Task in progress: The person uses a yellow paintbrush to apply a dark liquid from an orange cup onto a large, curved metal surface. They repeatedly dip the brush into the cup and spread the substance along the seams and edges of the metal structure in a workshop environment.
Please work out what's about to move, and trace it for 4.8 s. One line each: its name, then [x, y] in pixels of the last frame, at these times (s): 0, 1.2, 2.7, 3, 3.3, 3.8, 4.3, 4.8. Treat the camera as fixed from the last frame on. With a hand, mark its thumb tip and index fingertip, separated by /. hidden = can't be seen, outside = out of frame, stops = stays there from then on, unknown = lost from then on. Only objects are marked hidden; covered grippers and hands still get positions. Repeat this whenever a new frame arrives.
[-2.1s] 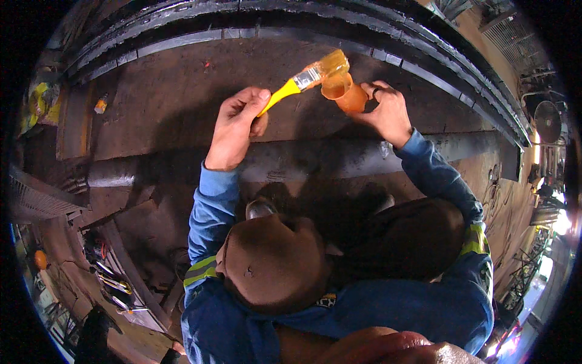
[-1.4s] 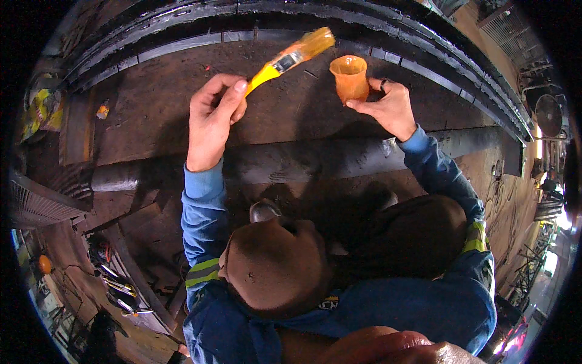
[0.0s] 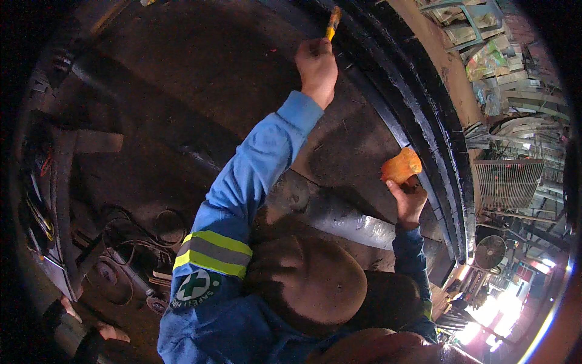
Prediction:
yellow paintbrush: [331, 29] [355, 21] [339, 22] [338, 34] [355, 36] [367, 16] hidden hidden
orange cup: [401, 167] [399, 168] [393, 166] [396, 163] [416, 160] [477, 198] [549, 162] hidden
left hand: [326, 40]/[324, 44] [350, 30]/[341, 33] [340, 32]/[330, 27] [330, 43]/[323, 42] [344, 41]/[333, 42] [362, 18]/[350, 10] unknown
right hand: [388, 181]/[399, 174] [387, 182]/[394, 174] [380, 183]/[389, 176] [382, 179]/[390, 170] [404, 177]/[419, 161] [469, 221]/[480, 197] [543, 203]/[554, 167] unknown

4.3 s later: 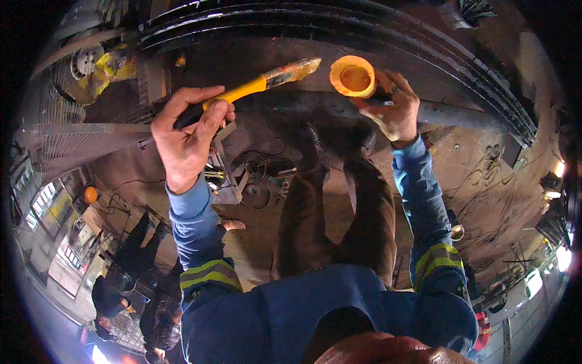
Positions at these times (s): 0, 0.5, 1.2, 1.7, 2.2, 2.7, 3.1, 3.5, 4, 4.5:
yellow paintbrush: [259, 85] [261, 129] [173, 96] [195, 59] [155, 39] [198, 26] [234, 15] [226, 15] [209, 16] [230, 20]
orange cup: [353, 77] [306, 108] [233, 74] [245, 12] outside outside outside outside outside outside
left hand: [222, 107]/[220, 92] [254, 134]/[250, 122] [150, 107]/[159, 108] [171, 73]/[175, 72] [136, 54]/[143, 51] [190, 19]/[183, 26] [229, 7]/[228, 11] [232, 13]/[229, 14] [214, 14]/[211, 15] [228, 16]/[223, 18]
right hand: [359, 101]/[370, 73] [320, 126]/[322, 97] [246, 88]/[240, 60] [254, 23]/[253, 1] outside outside outside outside outside outside

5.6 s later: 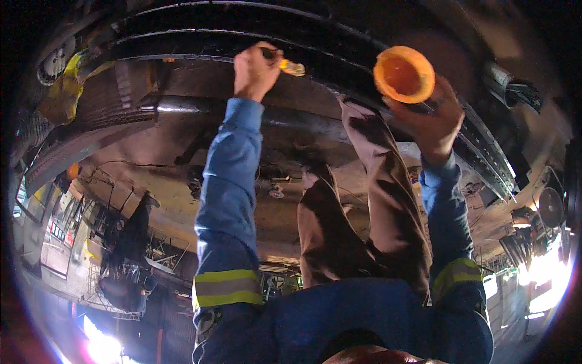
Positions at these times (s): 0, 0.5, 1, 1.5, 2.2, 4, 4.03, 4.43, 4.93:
yellow paintbrush: [284, 64] [321, 115] [296, 113] [291, 106] [224, 87] [321, 92] [324, 97] [313, 71] [306, 58]
orange cup: [404, 76] [348, 93] [335, 102] [337, 93] [321, 111] [412, 113] [413, 113] [409, 111] [403, 104]
left hand: [281, 52]/[273, 49] [311, 126]/[317, 115] [274, 109]/[275, 100] [253, 108]/[257, 101] [191, 118]/[198, 110] [320, 106]/[320, 99] [320, 106]/[320, 99] [310, 78]/[310, 71] [307, 67]/[308, 61]
right hand: [391, 99]/[412, 72] [357, 118]/[366, 81] [349, 121]/[351, 88] [350, 114]/[357, 83] [334, 131]/[342, 101] [407, 130]/[426, 115] [407, 131]/[425, 116] [403, 129]/[421, 113] [399, 122]/[417, 102]

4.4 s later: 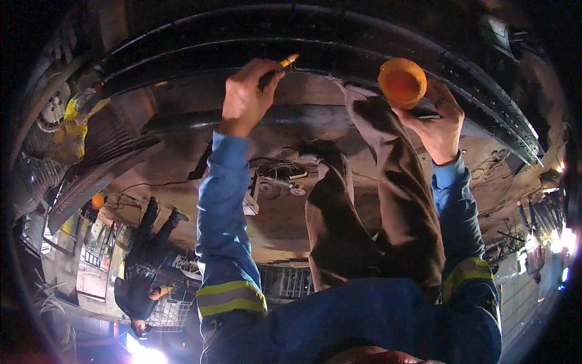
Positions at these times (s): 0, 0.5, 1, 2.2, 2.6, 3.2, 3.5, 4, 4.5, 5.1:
yellow paintbrush: [283, 65] [273, 54] [255, 49] [225, 70] [166, 74] [262, 61] [228, 58] [249, 110] [219, 121] [129, 127]
orange cup: [402, 83] [392, 76] [382, 77] [370, 72] [349, 65] [340, 66] [343, 60] [298, 85] [289, 87] [308, 70]
left hand: [283, 74]/[279, 66] [277, 63]/[276, 56] [256, 48]/[253, 48] [233, 74]/[230, 69] [164, 76]/[161, 75] [265, 57]/[261, 52] [223, 52]/[214, 51] [251, 126]/[239, 113] [195, 130]/[196, 125] [114, 168]/[120, 153]
right hand: [400, 106]/[418, 83] [393, 99]/[409, 70] [386, 99]/[401, 73] [367, 97]/[380, 69] [350, 94]/[359, 56] [347, 91]/[353, 55] [350, 88]/[355, 50] [319, 104]/[308, 60] [316, 105]/[299, 69] [329, 90]/[324, 54]

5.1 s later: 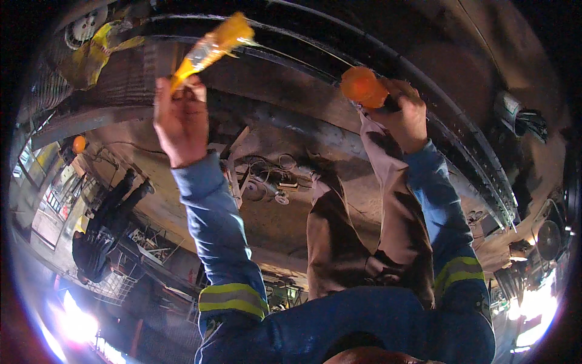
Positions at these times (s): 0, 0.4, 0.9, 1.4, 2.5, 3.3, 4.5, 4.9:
yellow paintbrush: [200, 56] [286, 57] [327, 61] [316, 55] [217, 28] [230, 29] [220, 42] [218, 70]
orange cup: [364, 87] [401, 87] [412, 89] [407, 86] [399, 81] [387, 85] [322, 86] [284, 75]
left hand: [161, 86]/[175, 75] [265, 49]/[262, 50] [330, 57]/[325, 53] [322, 52]/[319, 46] [216, 27]/[211, 26] [234, 26]/[228, 23] [218, 42]/[211, 41] [207, 85]/[210, 81]
right hand: [372, 109]/[381, 80] [400, 106]/[416, 84] [412, 110]/[427, 88] [405, 108]/[422, 86] [398, 99]/[411, 78] [387, 103]/[401, 79] [325, 108]/[330, 79] [289, 100]/[289, 82]

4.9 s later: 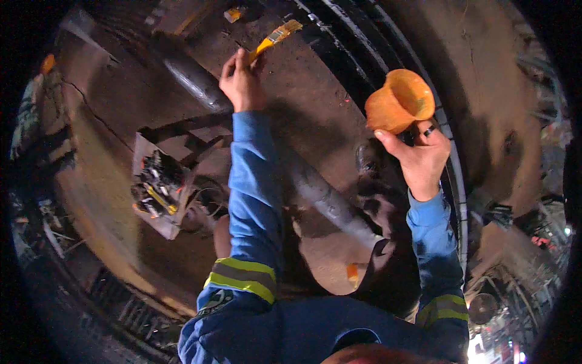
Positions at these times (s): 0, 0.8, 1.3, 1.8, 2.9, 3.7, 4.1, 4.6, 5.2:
yellow paintbrush: [267, 43] [318, 39] [315, 35] [54, 291] outside hidden hidden hidden outside
orange cup: [399, 101] [432, 128] [403, 107] [228, 165] [270, 2] outside outside outside [244, 21]
left hand: [241, 50]/[244, 50] [318, 49]/[318, 43] [305, 50]/[303, 39] [66, 290]/[50, 285] outside unknown
right hand: [382, 133]/[395, 112] [418, 149]/[426, 129] [384, 128]/[399, 104] [273, 215]/[269, 132] [301, 19]/outside outside outside [142, 8]/outside [231, 39]/[261, 22]

